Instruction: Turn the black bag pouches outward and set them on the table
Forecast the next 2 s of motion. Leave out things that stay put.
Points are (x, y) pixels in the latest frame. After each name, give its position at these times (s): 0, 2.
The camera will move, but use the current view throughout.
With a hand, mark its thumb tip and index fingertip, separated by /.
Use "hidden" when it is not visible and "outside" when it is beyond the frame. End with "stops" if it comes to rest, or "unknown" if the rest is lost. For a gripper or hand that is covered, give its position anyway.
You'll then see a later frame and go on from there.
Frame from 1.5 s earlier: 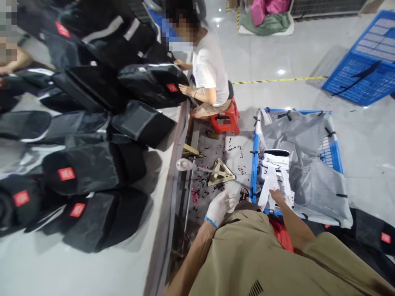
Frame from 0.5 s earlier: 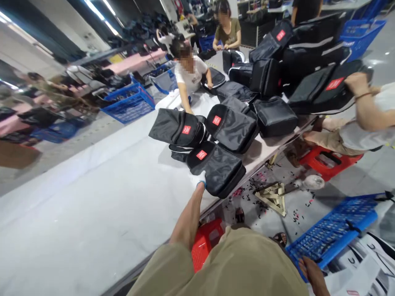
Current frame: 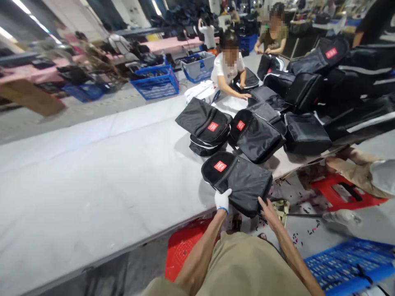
left hand: (232, 188)/(226, 185) (255, 218)/(255, 215)
right hand: (261, 199)/(262, 197) (250, 197)/(253, 187)

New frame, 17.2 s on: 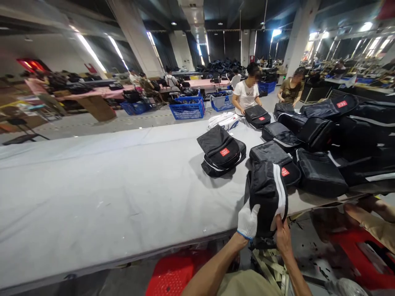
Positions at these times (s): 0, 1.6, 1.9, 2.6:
black bag pouch with red label and white inner panel: (267, 197) (266, 194) (264, 206) (260, 225)
left hand: (258, 204)/(257, 196) (257, 198)/(255, 177) (251, 202)/(253, 180) (240, 216)/(256, 198)

